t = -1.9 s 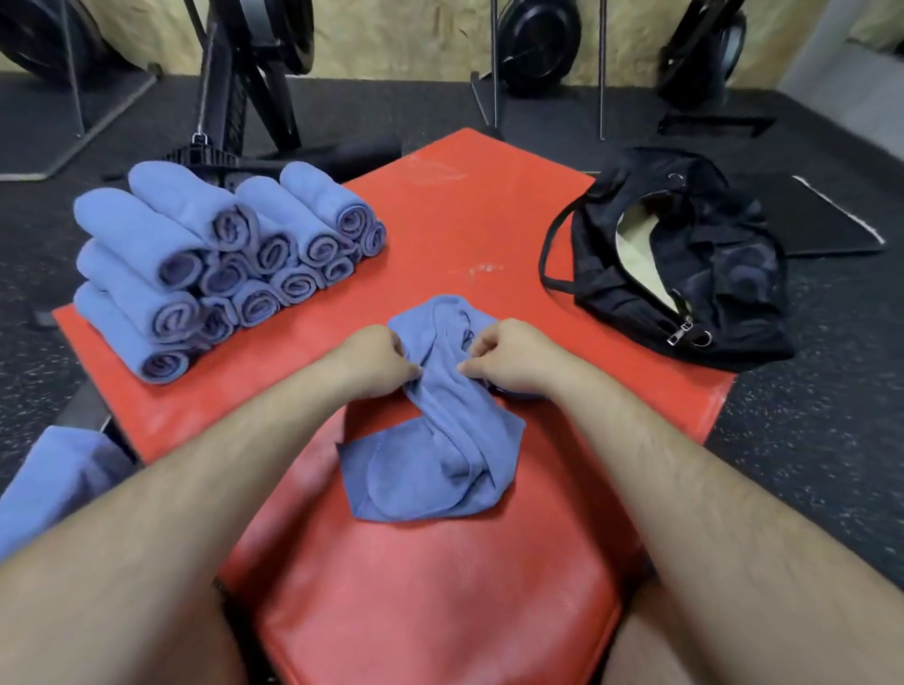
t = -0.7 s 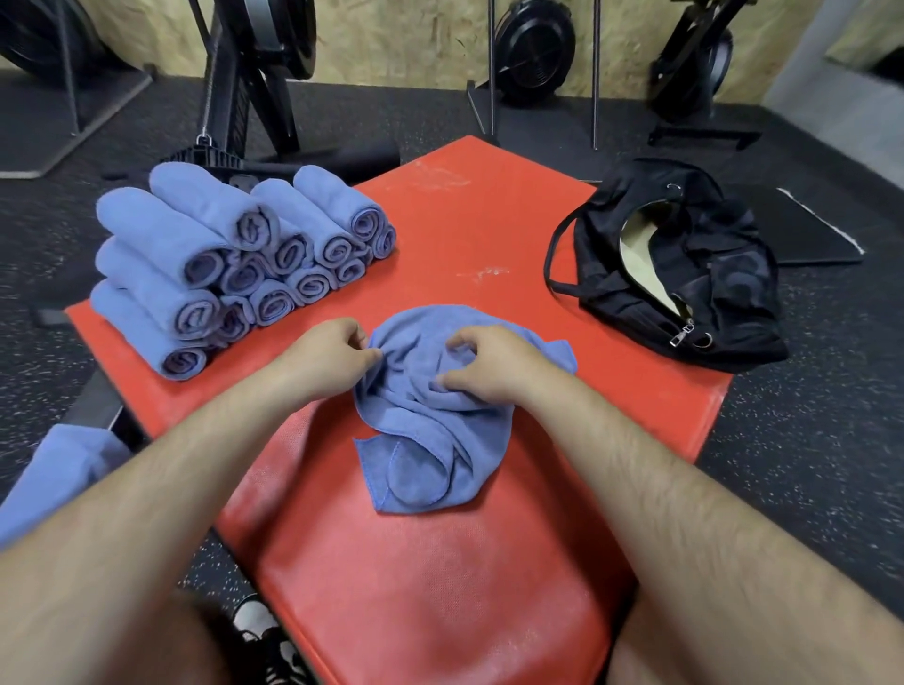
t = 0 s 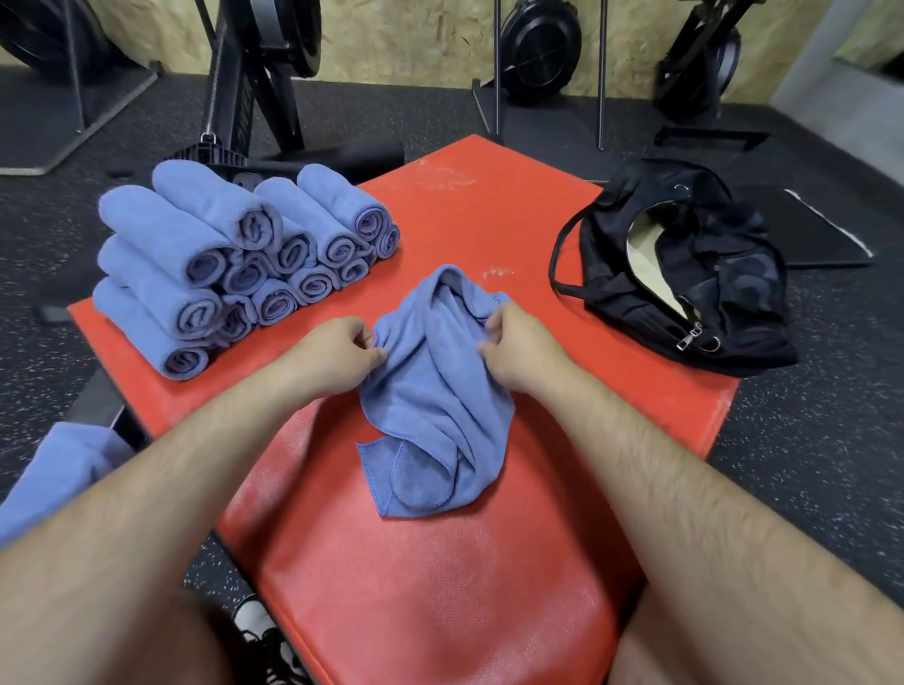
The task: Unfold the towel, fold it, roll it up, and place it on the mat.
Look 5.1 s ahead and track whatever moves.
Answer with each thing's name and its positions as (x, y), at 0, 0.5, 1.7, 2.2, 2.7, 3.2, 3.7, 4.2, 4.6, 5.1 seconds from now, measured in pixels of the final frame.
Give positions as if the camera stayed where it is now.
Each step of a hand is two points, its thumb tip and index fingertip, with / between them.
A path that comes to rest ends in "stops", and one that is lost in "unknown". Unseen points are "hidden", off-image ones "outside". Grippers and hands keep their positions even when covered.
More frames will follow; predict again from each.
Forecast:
blue Yoga Fitness towel: (438, 393) (435, 385) (482, 292) hidden (509, 374) (526, 169) (483, 415) (476, 409) (470, 483) (464, 468)
left hand: (381, 349)/(367, 354) (364, 323)/(353, 327) (223, 62)/(197, 34) unknown
right hand: (487, 341)/(493, 328) (474, 324)/(492, 323) (719, 194)/(697, 146) unknown

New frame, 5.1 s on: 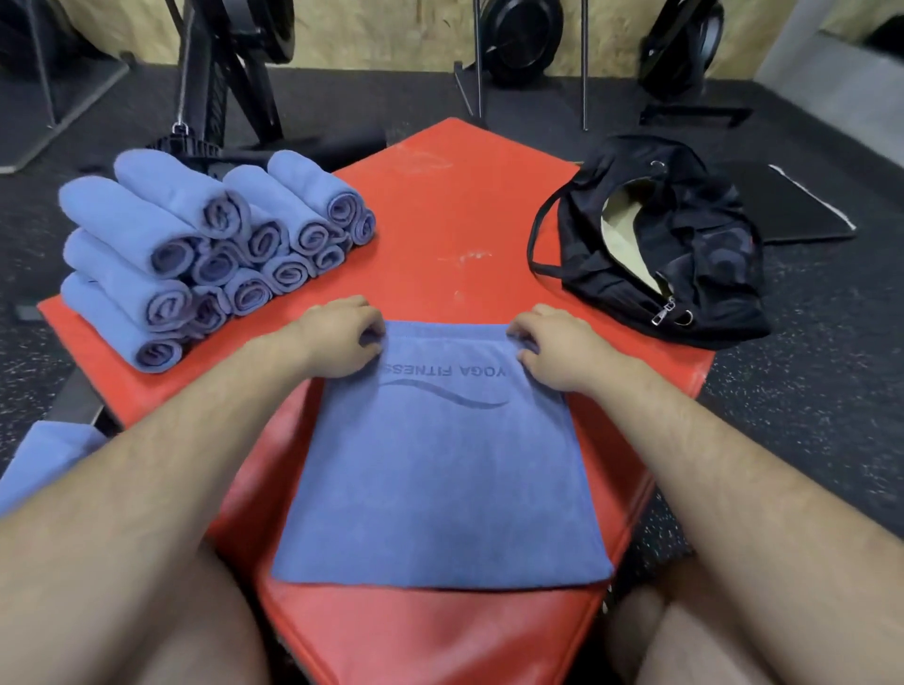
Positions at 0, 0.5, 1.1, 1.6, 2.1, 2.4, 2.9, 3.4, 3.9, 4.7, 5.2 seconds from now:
blue Yoga Fitness towel: (445, 452) (444, 449) (445, 438) (448, 424) (440, 371) (430, 192) (435, 408) (445, 244) (430, 457) (427, 396) (430, 394)
left hand: (375, 346)/(378, 336) (363, 323)/(355, 325) (365, 319)/(354, 321) (348, 332)/(326, 333) (213, 174)/(197, 181) outside outside (189, 158)/(196, 168) (266, 436)/(257, 440) (314, 348)/(316, 352) (417, 367)/(436, 362)
right hand: (522, 356)/(513, 338) (532, 335)/(536, 331) (540, 331)/(537, 327) (564, 320)/(565, 324) (662, 211)/(667, 203) (829, 1)/outside (860, 36)/(887, 34) (677, 208)/(661, 204) (593, 433)/(592, 430) (538, 351)/(530, 355) (407, 448)/(401, 438)

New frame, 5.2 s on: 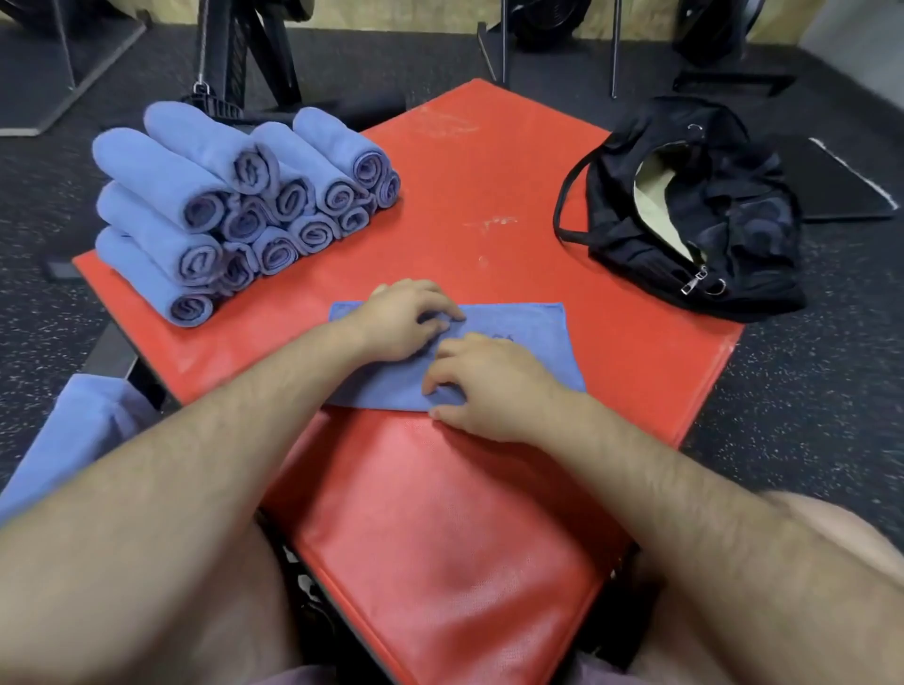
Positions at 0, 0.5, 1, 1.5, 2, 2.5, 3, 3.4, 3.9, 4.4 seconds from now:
blue Yoga Fitness towel: (455, 353) (463, 367) (466, 370) (468, 378) (465, 369) (468, 362) (467, 350) (467, 345) (469, 352) (472, 339)
left hand: (443, 326)/(461, 323) (424, 367)/(416, 360) (431, 390)/(431, 375) (422, 490)/(415, 471) (409, 458)/(420, 438) (417, 423)/(412, 425) (413, 393)/(422, 388) (436, 416)/(420, 382) (416, 378)/(420, 364) (435, 384)/(429, 347)
right hand: (433, 404)/(427, 394) (515, 368)/(499, 366) (496, 436)/(494, 414) (512, 496)/(503, 467) (523, 447)/(513, 425) (533, 438)/(521, 432) (534, 403)/(524, 392) (524, 411)/(532, 396) (531, 393)/(515, 380) (523, 393)/(515, 361)

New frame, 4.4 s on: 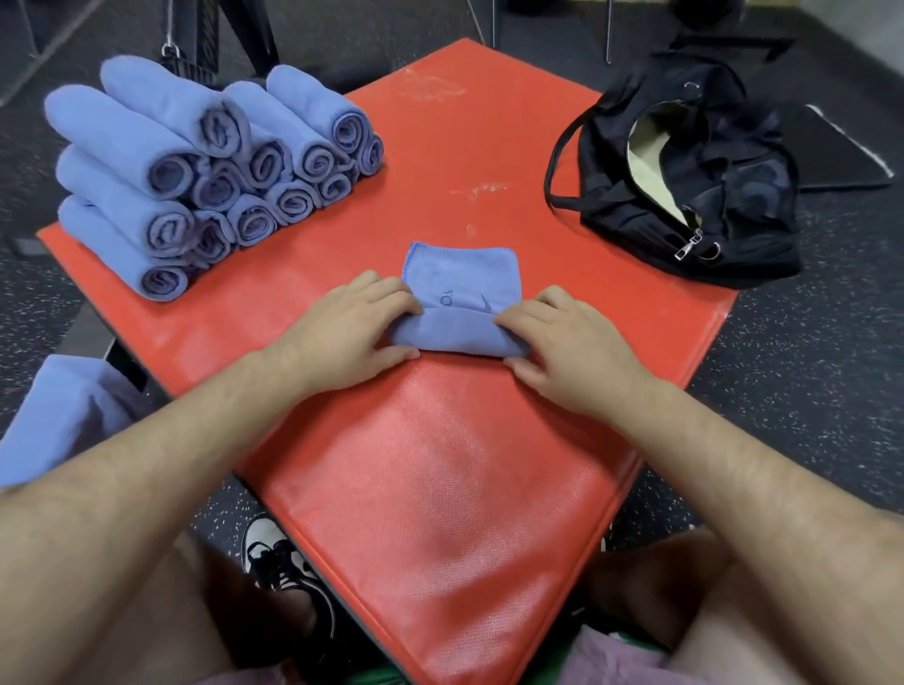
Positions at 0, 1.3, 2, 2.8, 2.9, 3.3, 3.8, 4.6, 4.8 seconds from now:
blue Yoga Fitness towel: (459, 308) (462, 362) (453, 309) (318, 150) (287, 119) (231, 25) (212, 47) (230, 79) (230, 79)
left hand: (421, 355)/(415, 318) (426, 364)/(431, 345) (439, 335)/(437, 282) (311, 207)/(294, 170) (305, 180)/(268, 151) (260, 124)/(232, 65) (224, 115)/(212, 109) (74, 147)/(59, 109) outside
right hand: (512, 363)/(505, 331) (508, 372)/(495, 346) (483, 335)/(477, 294) (337, 237)/(342, 199) (288, 180)/(308, 156) (228, 88)/(267, 61) (224, 70)/(241, 50) (109, 109)/(105, 85) outside

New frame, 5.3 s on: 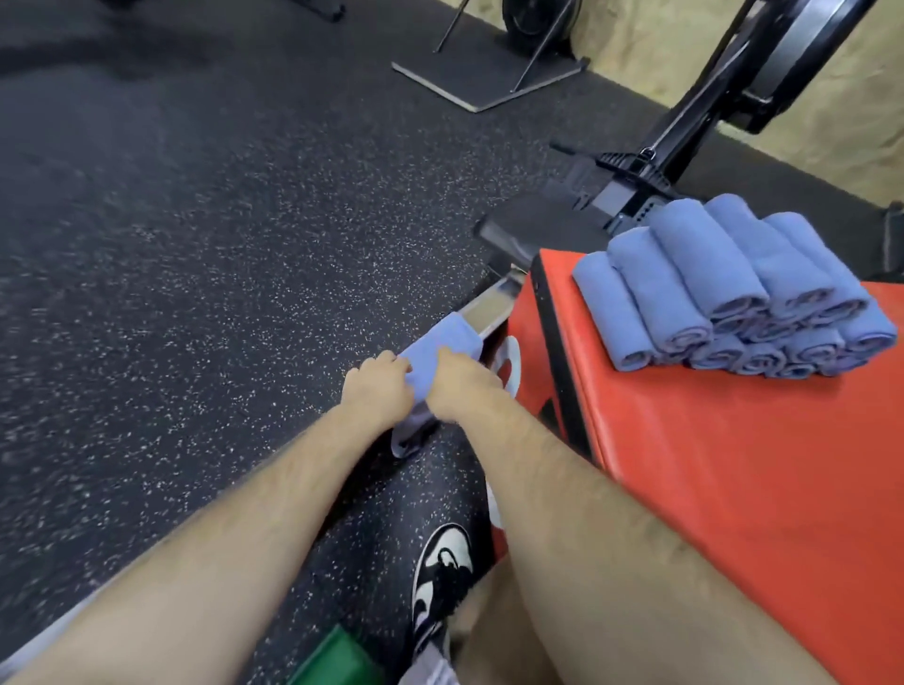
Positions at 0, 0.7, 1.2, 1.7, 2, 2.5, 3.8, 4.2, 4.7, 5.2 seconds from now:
blue Yoga Fitness towel: (434, 364) (449, 395) (691, 337) outside (878, 605) (854, 592) outside outside outside outside
left hand: (409, 386)/(405, 370) (430, 344)/(432, 341) (705, 206)/(721, 213) outside (878, 510)/(841, 510) (874, 526)/(871, 530) outside outside outside outside
right hand: (431, 401)/(444, 374) (468, 360)/(454, 315) (827, 250)/(807, 259) outside outside outside outside unknown

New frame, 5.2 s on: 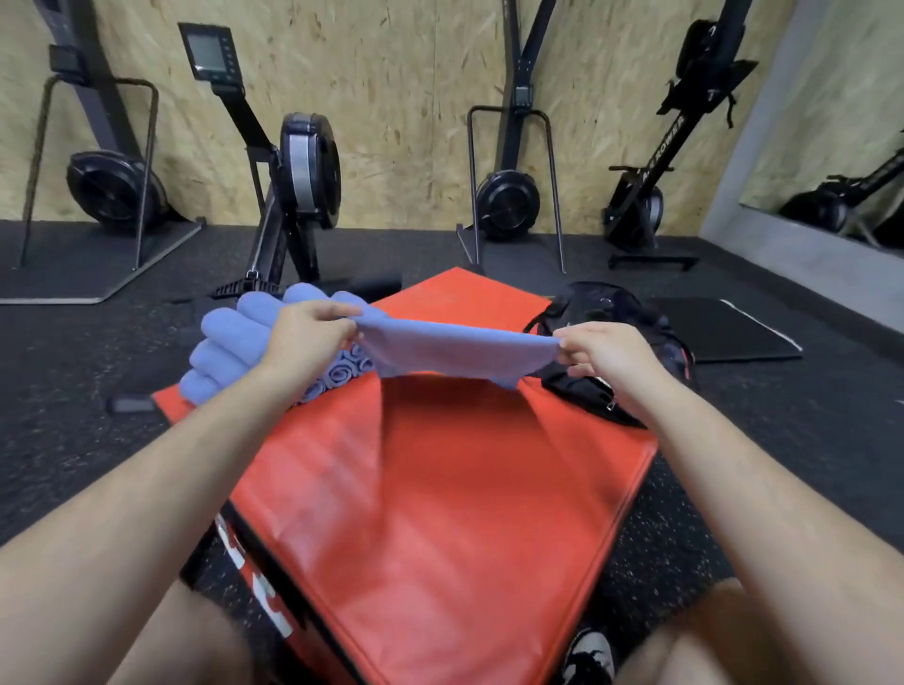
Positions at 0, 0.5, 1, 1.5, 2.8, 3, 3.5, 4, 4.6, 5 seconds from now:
blue Yoga Fitness towel: (455, 350) (450, 459) (451, 460) (449, 514) (449, 504) (448, 501) (448, 502) (447, 496) (451, 468) (462, 459)
left hand: (351, 330)/(366, 317) (360, 506)/(345, 519) (398, 496)/(400, 496) (415, 469)/(417, 469) (393, 406)/(383, 407) (395, 407)/(385, 407) (387, 413)/(381, 410) (391, 405)/(371, 409) (383, 372)/(367, 380) (346, 358)/(339, 372)
right hand: (563, 346)/(553, 343) (550, 518)/(546, 524) (505, 496)/(505, 498) (483, 475)/(479, 467) (520, 410)/(521, 414) (520, 411)/(520, 415) (515, 420)/(521, 419) (515, 427)/(520, 424) (538, 391)/(538, 395) (581, 381)/(581, 377)

